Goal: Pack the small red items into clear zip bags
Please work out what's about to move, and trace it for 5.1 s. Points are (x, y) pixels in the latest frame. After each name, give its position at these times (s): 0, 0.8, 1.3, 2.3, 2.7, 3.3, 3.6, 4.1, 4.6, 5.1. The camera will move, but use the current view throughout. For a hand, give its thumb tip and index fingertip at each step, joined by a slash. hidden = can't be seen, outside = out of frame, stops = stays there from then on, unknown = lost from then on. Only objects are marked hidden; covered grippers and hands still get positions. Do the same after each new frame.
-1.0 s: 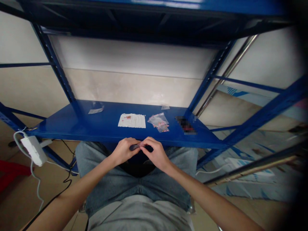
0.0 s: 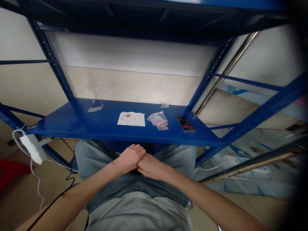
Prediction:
left hand: (139, 158)/(143, 157) (134, 154)/(138, 152) (133, 135)/(130, 138) (131, 134)/(127, 137) (131, 132)/(127, 135) (131, 132)/(127, 135) (131, 133)/(128, 135) (133, 134)/(128, 136) (133, 134)/(128, 136) (131, 132)/(127, 135)
right hand: (137, 165)/(132, 162) (135, 160)/(135, 161) (135, 115)/(132, 117) (130, 116)/(129, 117) (126, 112)/(126, 112) (123, 118)/(124, 119) (129, 114)/(128, 115) stops

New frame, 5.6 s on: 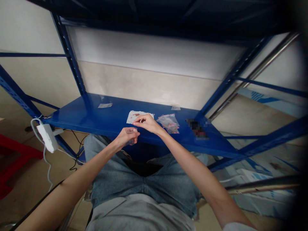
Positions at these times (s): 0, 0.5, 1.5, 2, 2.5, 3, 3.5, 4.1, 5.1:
clear zip bag: (131, 136) (132, 137) (132, 135) (132, 135) (133, 137) (133, 137) (133, 138) (134, 138) (147, 136)
small red items: (134, 123) (138, 113) (130, 118) (132, 120) (137, 115) (135, 114) (137, 109) (133, 128) hidden
left hand: (142, 133)/(137, 135) (142, 133)/(138, 135) (141, 132)/(137, 134) (141, 132)/(138, 135) (141, 131)/(140, 134) (141, 133)/(141, 136) (142, 132)/(141, 136) (143, 137)/(141, 140) (152, 148)/(159, 146)
right hand: (134, 122)/(134, 123) (137, 112)/(136, 112) (130, 118)/(129, 118) (133, 120)/(132, 121) (137, 114)/(136, 114) (136, 114)/(135, 115) (136, 109)/(136, 110) (134, 129)/(135, 134) (150, 126)/(151, 134)

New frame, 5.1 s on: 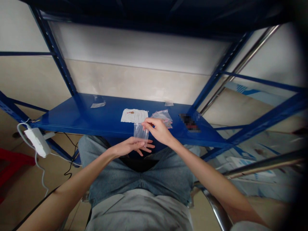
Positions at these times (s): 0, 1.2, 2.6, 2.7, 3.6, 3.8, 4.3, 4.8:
clear zip bag: (141, 133) (132, 136) (130, 136) (130, 137) (138, 142) (139, 144) (138, 145) (142, 136)
left hand: (146, 144)/(153, 142) (136, 129)/(141, 128) (139, 134)/(137, 135) (139, 134)/(138, 135) (148, 147)/(144, 146) (149, 149)/(145, 147) (146, 143)/(147, 142) (147, 143)/(151, 144)
right hand: (142, 123)/(145, 131) (134, 109)/(132, 108) (132, 115)/(131, 116) (132, 115)/(131, 116) (137, 135)/(140, 137) (139, 137)/(141, 139) (143, 137)/(141, 137) (150, 129)/(149, 125)

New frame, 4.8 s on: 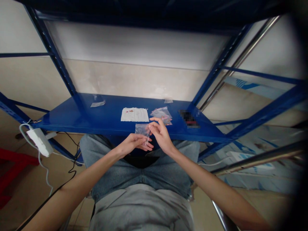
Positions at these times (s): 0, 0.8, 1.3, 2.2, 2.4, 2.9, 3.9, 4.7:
clear zip bag: (142, 133) (149, 129) (140, 137) (144, 138) (143, 137) (145, 141) (146, 145) (143, 142)
small red items: hidden (153, 135) (139, 145) (144, 146) (143, 145) (145, 149) (146, 153) (142, 149)
left hand: (147, 140)/(151, 141) (144, 134)/(144, 138) (138, 127)/(138, 131) (137, 127)/(138, 132) (138, 128)/(138, 132) (141, 130)/(140, 134) (144, 133)/(143, 138) (141, 129)/(139, 134)
right hand: (149, 126)/(148, 122) (155, 122)/(152, 125) (146, 130)/(146, 133) (150, 128)/(146, 134) (148, 129)/(146, 135) (147, 131)/(145, 138) (146, 134)/(147, 142) (145, 133)/(146, 139)

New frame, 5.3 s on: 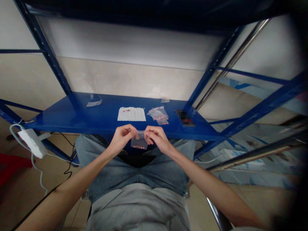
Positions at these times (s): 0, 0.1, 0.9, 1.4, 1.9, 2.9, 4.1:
clear zip bag: (139, 140) (138, 141) (149, 138) (172, 112) (159, 111) stops
clear zip bag: (94, 103) (94, 103) (94, 103) (94, 103) (94, 103) (92, 98) (142, 142)
small red items: (139, 147) (141, 147) (155, 145) (173, 119) hidden hidden hidden
left hand: (138, 130)/(137, 135) (140, 133)/(138, 137) (141, 135)/(139, 140) (146, 153)/(143, 156) (143, 148)/(140, 151) unknown
right hand: (145, 131)/(146, 138) (143, 134)/(144, 140) (146, 129)/(147, 132) (176, 101)/(176, 105) (159, 106)/(160, 103) (100, 106)/(96, 104) (145, 137)/(145, 133)

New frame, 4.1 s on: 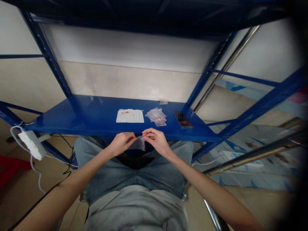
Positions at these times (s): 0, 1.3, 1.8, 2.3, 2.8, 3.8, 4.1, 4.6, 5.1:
left hand: (136, 139)/(134, 143) (141, 146)/(146, 134) (140, 144)/(145, 132) (141, 145)/(138, 147) (139, 142)/(136, 148) (134, 144)/(130, 147) (135, 141)/(130, 145) (136, 140)/(129, 144) (140, 143)/(144, 140)
right hand: (142, 138)/(142, 134) (143, 137)/(143, 143) (144, 137)/(144, 141) (140, 141)/(142, 143) (141, 140)/(143, 144) (139, 145)/(137, 144) (138, 146)/(139, 148) (136, 150)/(135, 153) (139, 143)/(138, 144)

